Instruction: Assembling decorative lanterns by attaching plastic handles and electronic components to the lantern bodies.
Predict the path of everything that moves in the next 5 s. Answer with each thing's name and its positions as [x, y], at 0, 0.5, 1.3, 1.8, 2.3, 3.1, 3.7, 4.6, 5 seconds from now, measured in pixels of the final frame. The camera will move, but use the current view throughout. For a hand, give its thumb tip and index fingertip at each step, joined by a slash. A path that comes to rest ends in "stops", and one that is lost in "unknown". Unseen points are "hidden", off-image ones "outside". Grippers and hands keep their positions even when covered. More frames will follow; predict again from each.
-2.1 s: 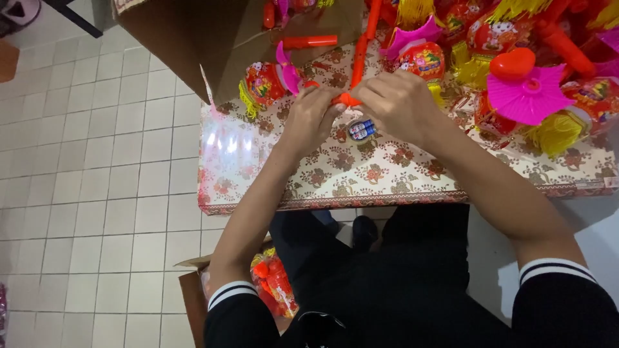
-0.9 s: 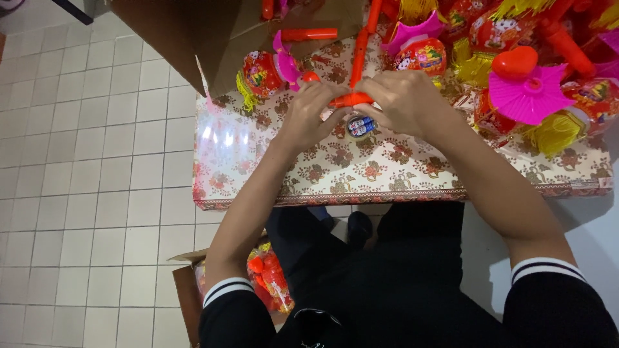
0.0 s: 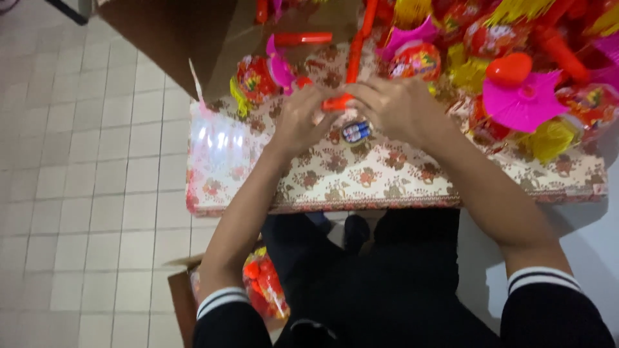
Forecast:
red lantern with pink roof and yellow tassel: [259, 76] [259, 76] [259, 76] [259, 76] [259, 76] [259, 76] [271, 76] [320, 67] [316, 48]
orange-red plastic lantern handle: [340, 102] [348, 105] [350, 99] [351, 99] [349, 98] [344, 105] [361, 58] [356, 74] [346, 86]
left hand: [345, 112]/[343, 96] [344, 115]/[343, 100] [342, 108]/[339, 98] [340, 106]/[342, 92] [338, 107]/[337, 91] [343, 114]/[341, 98] [295, 90]/[253, 45] [289, 89]/[324, 56] [290, 55]/[325, 39]
right hand: [347, 105]/[349, 93] [356, 111]/[361, 97] [352, 112]/[360, 91] [348, 113]/[356, 89] [348, 111]/[352, 90] [350, 104]/[358, 111] [371, 68]/[367, 44] [360, 74]/[369, 51] [361, 81]/[359, 50]

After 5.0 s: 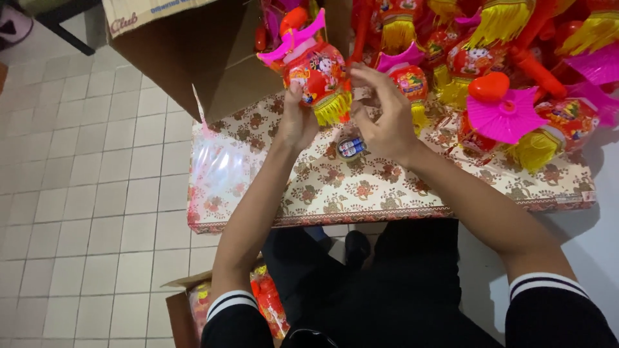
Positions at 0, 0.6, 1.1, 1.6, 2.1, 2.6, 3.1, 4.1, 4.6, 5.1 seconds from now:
red lantern with pink roof and yellow tassel: [313, 71] [295, 69] [294, 64] [311, 67] [325, 80] [313, 73] [294, 67] [311, 76] [276, 94] [308, 85]
orange-red plastic lantern handle: [341, 104] [315, 120] [313, 111] [318, 113] [318, 115] [319, 117] [305, 115] [383, 64] [367, 85] [363, 83]
left hand: [289, 77]/[321, 62] [280, 75]/[301, 62] [283, 76]/[288, 65] [305, 86]/[304, 72] [340, 113]/[326, 80] [313, 101]/[316, 78] [279, 97]/[298, 68] [318, 108]/[294, 51] [282, 119]/[277, 79] [319, 97]/[296, 66]
right hand: [356, 99]/[352, 71] [337, 128]/[335, 125] [336, 125]/[342, 115] [337, 118]/[350, 135] [334, 120]/[358, 123] [348, 107]/[360, 81] [341, 120]/[360, 127] [379, 64]/[375, 54] [364, 94]/[366, 70] [353, 89]/[366, 61]

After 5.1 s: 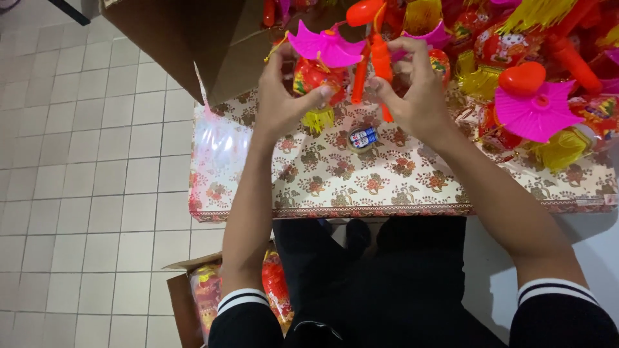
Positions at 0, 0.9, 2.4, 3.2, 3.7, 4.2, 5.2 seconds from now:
red lantern with pink roof and yellow tassel: [321, 74] [348, 73] [349, 75] [323, 68] [322, 78] [328, 93] [331, 72]
orange-red plastic lantern handle: [382, 73] [398, 93] [421, 87] [411, 90] [410, 91] [413, 93] [393, 78]
left hand: [333, 88]/[308, 51] [377, 103]/[331, 59] [367, 107]/[324, 58] [319, 91]/[293, 50] [291, 102]/[300, 64] [314, 119]/[298, 96] [323, 85]/[306, 58]
right hand: [370, 80]/[387, 49] [373, 92]/[378, 105] [402, 71]/[406, 79] [382, 82]/[384, 93] [378, 84]/[381, 84] [380, 86]/[381, 75] [385, 58]/[385, 45]

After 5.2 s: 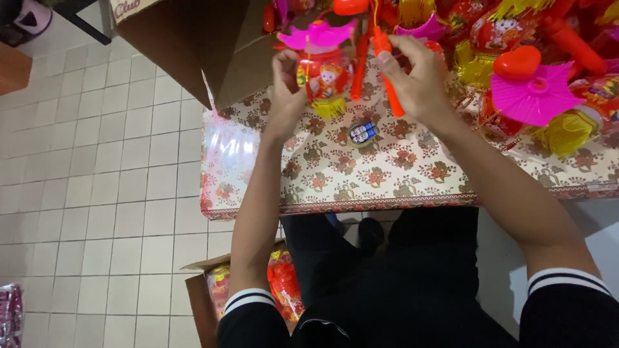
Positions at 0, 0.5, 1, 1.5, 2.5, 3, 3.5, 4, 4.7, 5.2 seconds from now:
red lantern with pink roof and yellow tassel: [322, 69] [337, 66] [501, 22] outside [607, 37] [554, 30] stops
orange-red plastic lantern handle: [388, 72] [382, 74] [485, 64] outside outside hidden hidden hidden hidden hidden
red lantern with pink roof and yellow tassel: hidden hidden hidden hidden hidden hidden hidden [251, 78] [285, 72] [260, 102]
orange-red handle top with cord: [289, 47] [289, 47] [289, 47] [289, 47] [289, 47] [289, 47] [292, 60] [333, 93] [332, 68] [330, 71]
orange-red handle battery tube: hidden hidden [320, 45] [320, 45] [320, 45] [320, 45] [314, 58] [353, 74] [372, 76] [370, 78]
left hand: [318, 83]/[302, 58] [338, 85]/[318, 49] [423, 37]/outside [589, 28]/outside [541, 58]/[518, 22] [348, 52]/[348, 64] [297, 73]/[291, 49] [342, 114]/[330, 107] [319, 112]/[316, 56] [279, 64]/[271, 68]

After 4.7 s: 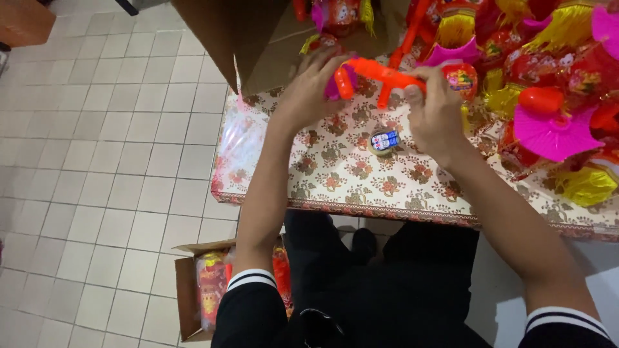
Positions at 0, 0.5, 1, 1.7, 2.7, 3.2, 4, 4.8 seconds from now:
red lantern with pink roof and yellow tassel: [327, 62] [295, 87] [285, 111] stops
orange-red handle top with cord: [368, 68] [367, 69] [369, 74] [375, 84] [370, 87] [371, 90] [345, 89] [351, 63]
orange-red handle battery tube: [404, 82] [403, 83] [408, 81] [413, 88] [403, 92] [402, 96] [404, 96] hidden
left hand: [345, 109]/[353, 54] [315, 56]/[306, 58] [347, 65]/[342, 40] [374, 90]/[380, 76] [377, 93]/[379, 78] [378, 96]/[379, 86] [362, 76]/[364, 88] [355, 70]/[360, 65]
right hand: [411, 82]/[411, 74] [409, 88]/[404, 69] [410, 83]/[406, 68] [399, 91]/[407, 76] [390, 96]/[397, 81] [391, 103]/[396, 86] [388, 99]/[407, 82] [375, 129]/[386, 114]

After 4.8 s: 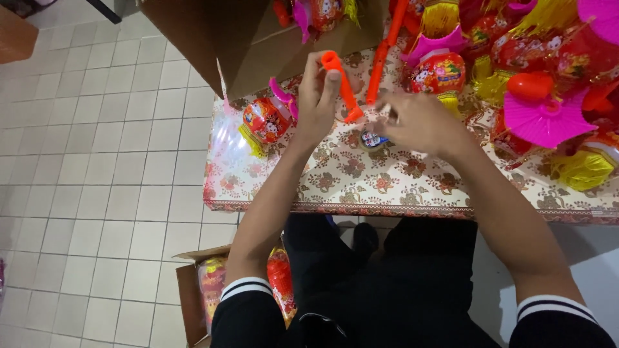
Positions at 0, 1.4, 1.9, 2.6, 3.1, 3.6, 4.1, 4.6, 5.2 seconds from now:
orange-red handle top with cord: [332, 64] [362, 90] [365, 92] [368, 96] [358, 94] stops
orange-red handle battery tube: hidden [428, 60] [439, 59] [402, 81] [385, 92] [382, 95] [379, 99] [393, 106] [393, 102]
blue and white battery: [373, 135] [381, 96] [391, 85] hidden hidden hidden hidden hidden hidden
blue and white battery: [375, 142] [385, 101] [398, 86] [421, 61] [369, 84] hidden hidden hidden hidden
left hand: [336, 71]/[342, 65] [372, 94]/[373, 80] [373, 97]/[377, 83] [369, 92]/[376, 84] [369, 104]/[361, 91] [373, 103]/[369, 86] [371, 109]/[370, 92] [370, 104]/[375, 96] [367, 106]/[366, 91]
right hand: [363, 128]/[374, 111] [387, 94]/[380, 84] [395, 82]/[409, 77] [407, 76]/[413, 64] [378, 97]/[374, 82] [377, 103]/[372, 88] [376, 105]/[377, 97] [377, 111]/[384, 93] [374, 118]/[379, 87]

